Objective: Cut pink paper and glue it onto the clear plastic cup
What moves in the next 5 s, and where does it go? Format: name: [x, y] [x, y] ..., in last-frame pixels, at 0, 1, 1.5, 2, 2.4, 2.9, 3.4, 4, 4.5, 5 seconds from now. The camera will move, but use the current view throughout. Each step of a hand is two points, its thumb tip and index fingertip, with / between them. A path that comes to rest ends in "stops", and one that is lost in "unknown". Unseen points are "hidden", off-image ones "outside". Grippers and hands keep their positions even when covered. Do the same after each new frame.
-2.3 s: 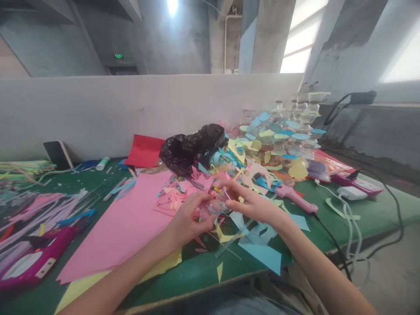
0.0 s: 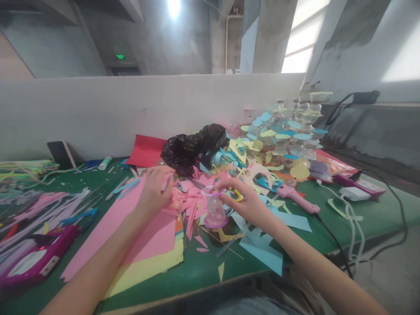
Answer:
clear plastic cup: [215, 208] [225, 194] [213, 216] [211, 216] [213, 216] [210, 214] [211, 215] [213, 222] stops
pink hot glue gun: [295, 195] [295, 195] [295, 195] [295, 195] [287, 191] [292, 185] [303, 170] [260, 191] [244, 202] [240, 205]
left hand: [172, 178]/[175, 174] [189, 162]/[188, 155] [195, 183]/[197, 175] [207, 231]/[207, 195] [218, 229]/[217, 214] [212, 228]/[214, 212] [216, 228]/[216, 215] [218, 235]/[213, 224] [219, 238]/[220, 222] [219, 239]/[218, 224]
right hand: [220, 194]/[218, 191] [231, 183]/[230, 182] [213, 222]/[211, 203] [289, 199]/[293, 189] [290, 198]/[303, 200] [296, 189]/[300, 196] [299, 178]/[308, 194] [263, 206]/[266, 218] [247, 214]/[261, 234] [246, 217]/[263, 238]

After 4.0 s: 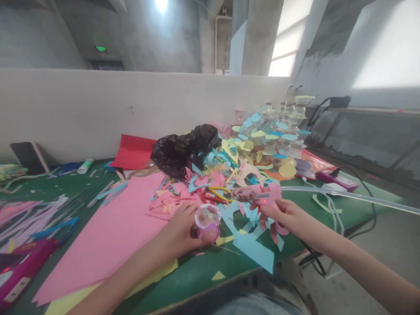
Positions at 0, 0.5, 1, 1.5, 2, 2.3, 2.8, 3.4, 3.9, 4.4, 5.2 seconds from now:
pink hot glue gun: [264, 196] [246, 207] [241, 210] [242, 208] [243, 208] [244, 209] [244, 209] [249, 206] [249, 205] [249, 205] [247, 212]
left hand: [213, 238]/[208, 226] [214, 240]/[214, 224] [215, 241]/[213, 226] [214, 241]/[213, 224] [214, 240]/[212, 225] [214, 241]/[213, 225] [214, 239]/[211, 226] [208, 231]/[205, 219] stops
right hand: [257, 206]/[260, 217] [242, 214]/[256, 233] [241, 217]/[258, 237] [241, 216]/[257, 237] [241, 216]/[258, 237] [240, 216]/[260, 237] [240, 216]/[254, 230] [248, 212]/[261, 231] [246, 214]/[255, 228] [246, 214]/[260, 231] [247, 220]/[255, 234]

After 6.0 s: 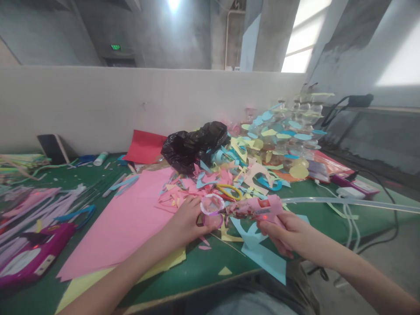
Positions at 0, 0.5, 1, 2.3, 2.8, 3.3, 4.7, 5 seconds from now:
pink hot glue gun: [263, 209] [259, 200] [243, 200] [283, 178] [283, 180] hidden [287, 188] [287, 188]
small pink paper square: hidden hidden hidden hidden hidden [153, 181] [209, 163] [210, 189]
right hand: [255, 222]/[281, 249] [251, 211]/[265, 230] [237, 213]/[257, 231] [271, 187]/[283, 200] [284, 184]/[285, 186] unknown

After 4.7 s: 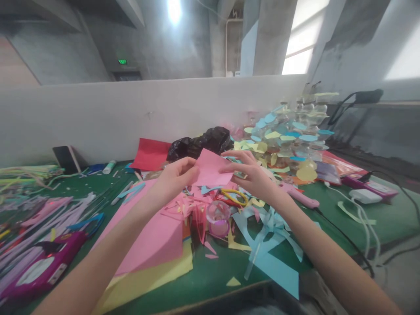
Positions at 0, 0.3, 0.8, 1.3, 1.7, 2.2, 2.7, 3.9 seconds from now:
small pink paper square: [213, 169] [215, 195] [216, 211] [214, 213] [207, 214] [208, 215] [207, 214] [216, 212]
left hand: [204, 168]/[202, 169] [206, 184]/[203, 187] [208, 196]/[204, 196] [208, 198]/[206, 198] [192, 185]/[198, 192] [190, 183]/[195, 192] [190, 184]/[193, 189] [198, 186]/[202, 191]
right hand: [226, 174]/[220, 175] [236, 201]/[225, 198] [237, 218]/[223, 213] [229, 229]/[212, 204] [202, 260]/[201, 205] [196, 261]/[200, 202] [196, 257]/[202, 203] [239, 179]/[233, 165]

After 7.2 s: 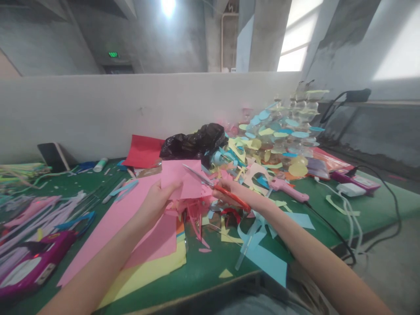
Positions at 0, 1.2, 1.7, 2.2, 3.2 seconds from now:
small pink paper square: [182, 179] [191, 180] [192, 176] [186, 171] [181, 177]

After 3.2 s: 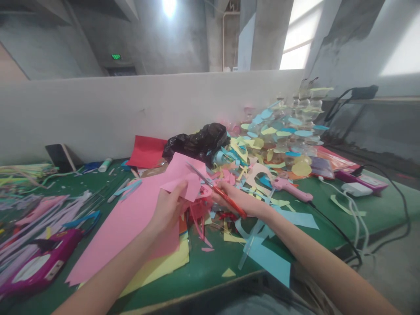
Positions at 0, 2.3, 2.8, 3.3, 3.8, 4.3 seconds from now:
left hand: [193, 180]/[194, 180] [188, 181]/[187, 186] [189, 182]/[190, 178] [188, 181]/[185, 181] [185, 183]/[184, 183] [186, 179]/[183, 185]

